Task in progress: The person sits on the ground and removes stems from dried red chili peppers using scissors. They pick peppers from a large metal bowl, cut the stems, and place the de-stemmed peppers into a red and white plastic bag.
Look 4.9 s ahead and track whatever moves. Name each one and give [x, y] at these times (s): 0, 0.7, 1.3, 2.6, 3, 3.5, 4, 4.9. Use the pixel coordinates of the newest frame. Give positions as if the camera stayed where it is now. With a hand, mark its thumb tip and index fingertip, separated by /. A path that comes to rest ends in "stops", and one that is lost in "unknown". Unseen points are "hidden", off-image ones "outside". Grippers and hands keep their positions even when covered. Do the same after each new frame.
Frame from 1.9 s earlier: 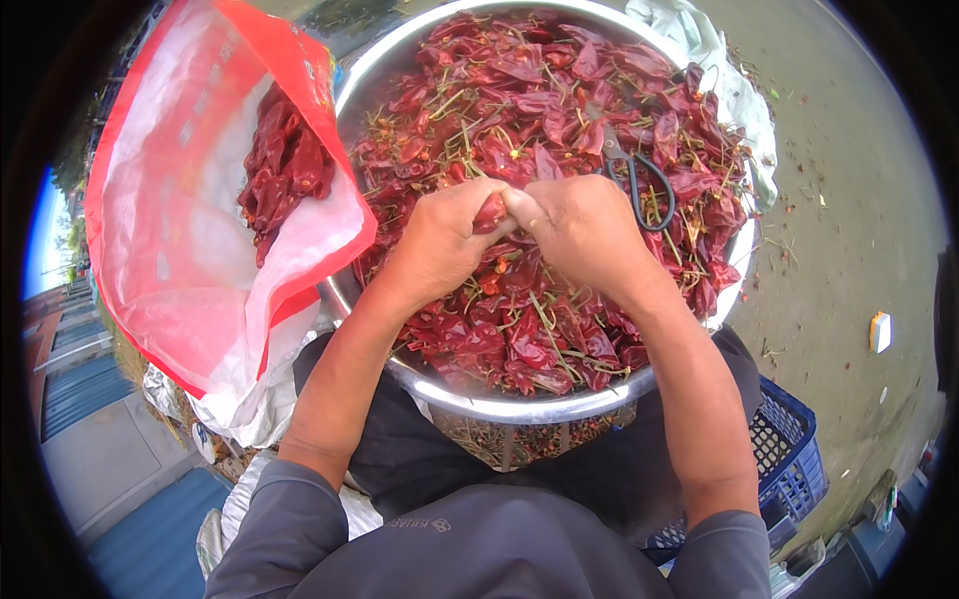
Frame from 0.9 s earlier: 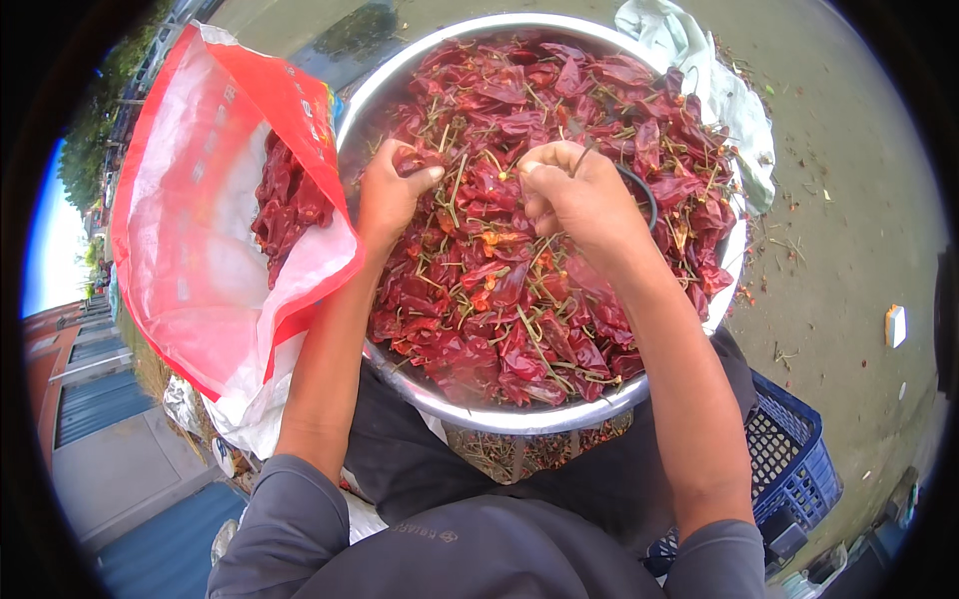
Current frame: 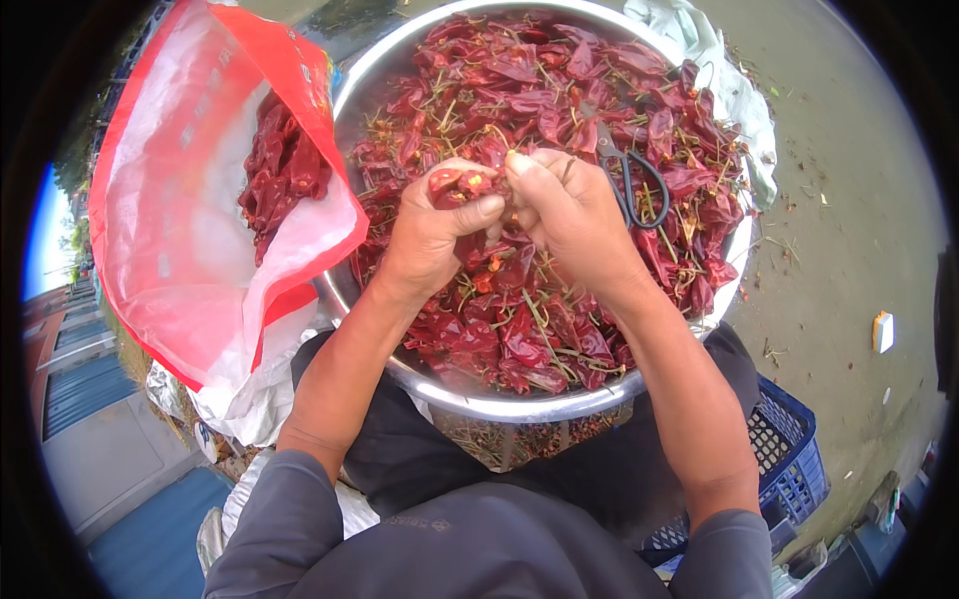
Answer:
handful of dried red chilies: [462, 187] [473, 222] [361, 235] [305, 242] hidden hidden hidden hidden
left hand: [498, 202]/[495, 183] [493, 219]/[496, 204] [412, 241]/[392, 190] [360, 244]/[338, 191] [479, 208]/[416, 114] [493, 50]/[457, 29] [452, 128]/[458, 112] [446, 175]/[434, 146]
right hand: [518, 161]/[523, 209] [693, 88]/[681, 111] [558, 102]/[558, 144] [507, 158]/[508, 187] [714, 90]/[678, 125] [722, 130]/[691, 164] [687, 107]/[661, 138] [535, 177]/[559, 173]

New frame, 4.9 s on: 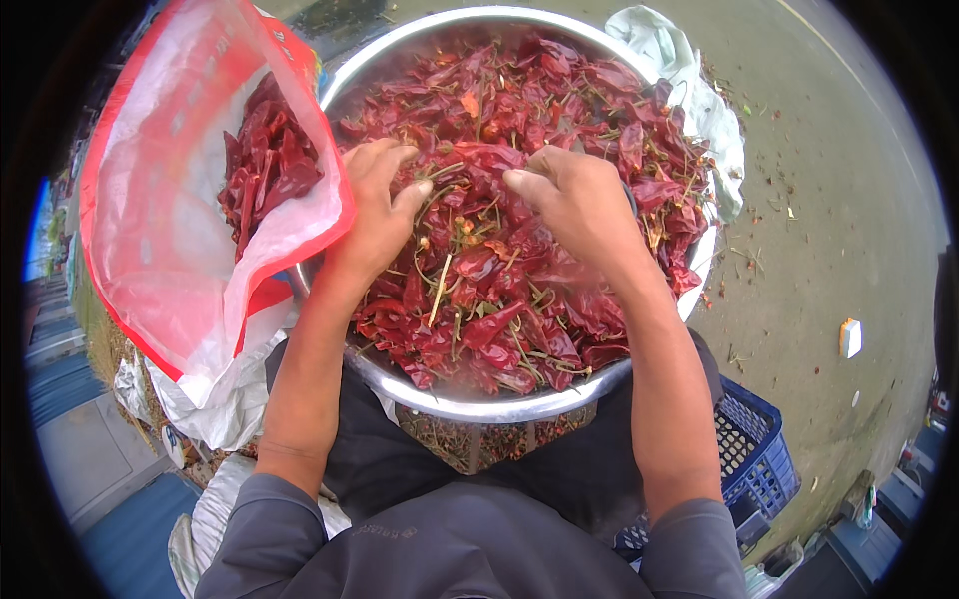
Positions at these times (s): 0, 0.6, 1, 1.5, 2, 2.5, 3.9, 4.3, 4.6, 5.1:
handful of dried red chilies: hidden [448, 192] [469, 202] [387, 155] [405, 161] [432, 179] [428, 129] [439, 110] [445, 176] [448, 192]
left hand: [423, 180]/[413, 151] [474, 208]/[476, 189] [482, 216]/[479, 208] [409, 156]/[413, 149] [416, 175]/[405, 160] [453, 192]/[457, 159] [446, 141]/[441, 126] [455, 124]/[446, 106] [461, 188]/[462, 159] [464, 206]/[466, 183]
right hand: [509, 184]/[531, 181] [475, 176]/[484, 200] [480, 197]/[505, 212] [727, 112]/[706, 131] [588, 114]/[581, 144] [471, 171]/[486, 192] [535, 130]/[535, 162] [535, 131]/[539, 155] [477, 168]/[490, 177] [475, 184]/[491, 199]

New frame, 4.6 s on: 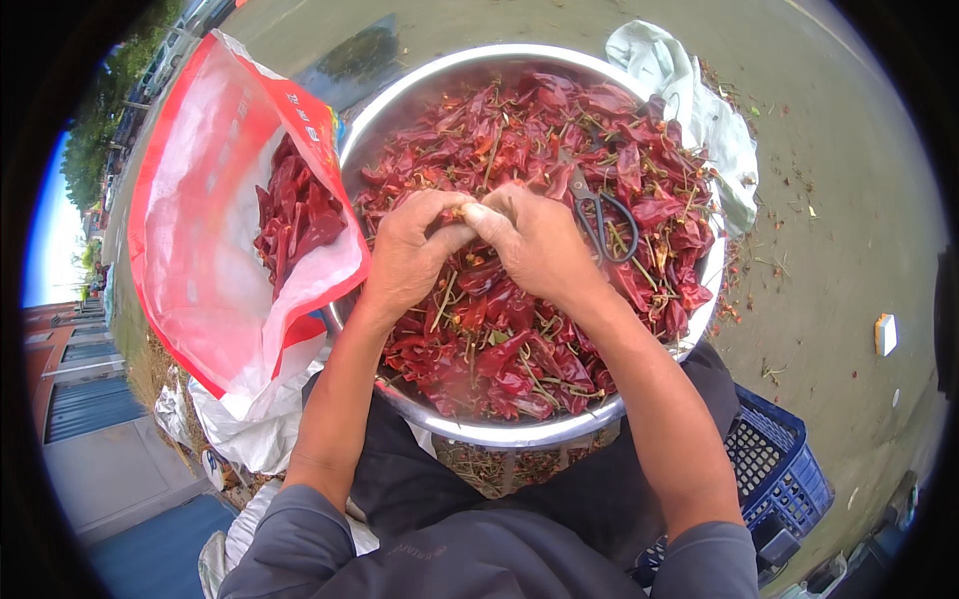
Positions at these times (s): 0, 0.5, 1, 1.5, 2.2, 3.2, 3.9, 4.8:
handful of dried red chilies: [448, 219] [454, 233] [452, 231] [452, 224] [469, 264] [495, 202] [464, 255] hidden
left hand: [465, 228]/[463, 202] [470, 245]/[470, 223] [472, 237]/[471, 227] [471, 226]/[469, 213] [472, 266]/[464, 259] [492, 217]/[493, 190] [485, 268]/[485, 248] [423, 159]/[426, 153]
right hand: [473, 210]/[489, 216] [475, 224]/[493, 236] [481, 218]/[493, 232] [598, 136]/[597, 143] [488, 259]/[495, 257] [588, 146]/[575, 154] [483, 240]/[500, 246] [592, 150]/[586, 144]

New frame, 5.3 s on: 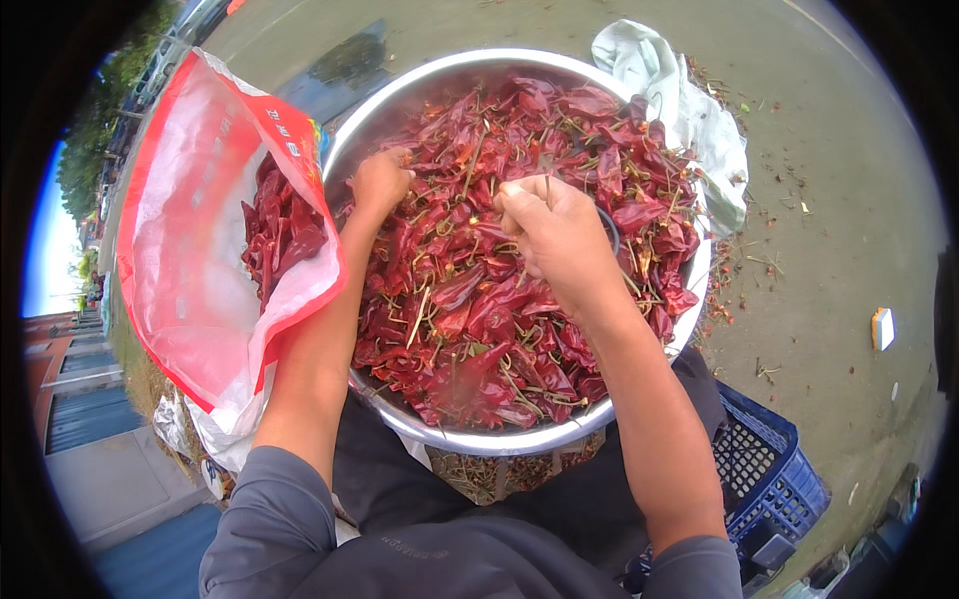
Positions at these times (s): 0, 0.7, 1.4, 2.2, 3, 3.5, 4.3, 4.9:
handful of dried red chilies: hidden [422, 252] [443, 257] [425, 252] [441, 231] hidden hidden hidden
left hand: [408, 174]/[405, 155] [435, 253]/[440, 220] [456, 260]/[445, 240] [453, 257]/[451, 238] [471, 237]/[473, 217] [396, 276]/[393, 264] [429, 194]/[446, 189] [422, 188]/[435, 207]
right hand: [506, 186]/[502, 203] [448, 220]/[459, 257] [466, 254]/[496, 254] [462, 228]/[483, 247] [466, 215]/[489, 222] [520, 143]/[517, 161] [457, 203]/[460, 204] [463, 191]/[461, 211]

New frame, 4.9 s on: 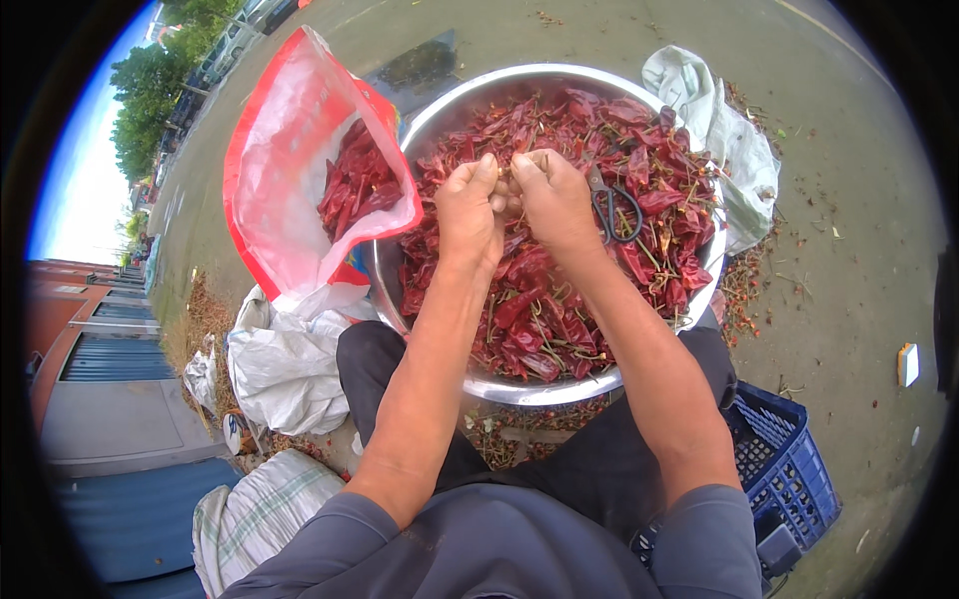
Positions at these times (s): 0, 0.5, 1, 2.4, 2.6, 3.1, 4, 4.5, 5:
long dried red chili: hidden hidden hidden [477, 198] [463, 187] [482, 204] [493, 210] stops
bunch of chili stems: hidden [616, 136] [660, 181] hidden hidden hidden hidden hidden hidden
left hand: [487, 154]/[495, 169] [276, 118]/[291, 115] [473, 149]/[460, 136] [470, 172]/[488, 178] [469, 182]/[478, 173] [500, 214]/[498, 200] [496, 214]/[497, 202] [493, 204]/[501, 194] [499, 200]/[499, 192]
right hand: [517, 158]/[515, 174] [631, 118]/[619, 123] [673, 148]/[659, 145] [514, 222]/[533, 219] [498, 224]/[519, 218] [504, 202]/[526, 207] [508, 210]/[512, 207] [511, 202]/[518, 199] [513, 196]/[520, 190]

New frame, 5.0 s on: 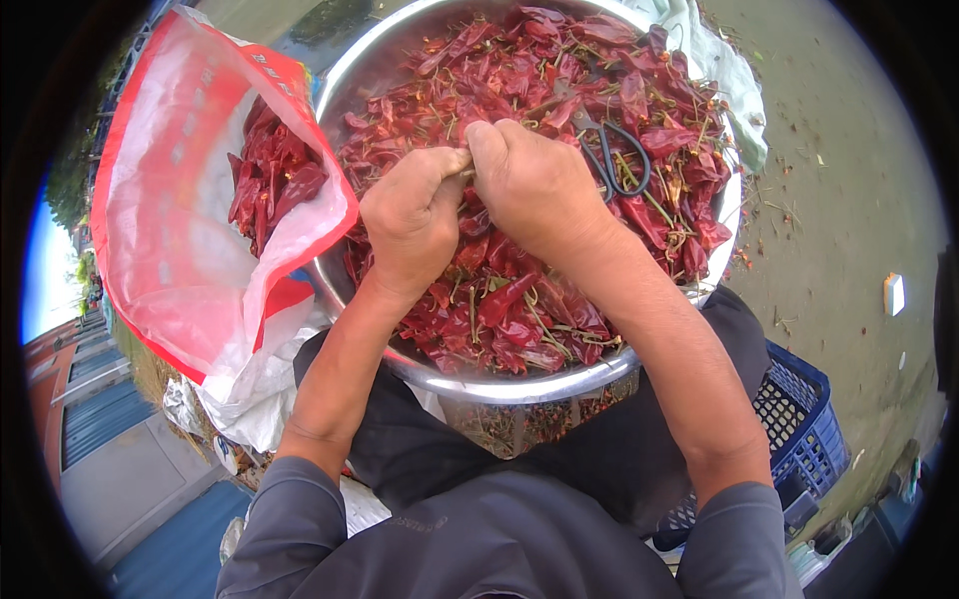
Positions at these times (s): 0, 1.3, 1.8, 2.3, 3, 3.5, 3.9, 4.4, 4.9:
bunch of chili stems: hidden hidden hidden hidden hidden [635, 93] [603, 112] [547, 143] hidden
left hand: [461, 161]/[461, 151] [435, 152]/[440, 142] [423, 143]/[424, 147] [460, 163]/[459, 145] [478, 176]/[478, 163] [411, 136]/[403, 128] [398, 167]/[394, 135] [396, 188]/[391, 175] [375, 199]/[384, 181]
right hand: [482, 154]/[490, 145] [702, 78]/[711, 69] [512, 187]/[524, 180] [456, 173]/[484, 171] [483, 140]/[495, 172] [640, 45]/[627, 67] [593, 61]/[591, 74] [539, 103]/[522, 99] [497, 135]/[500, 152]

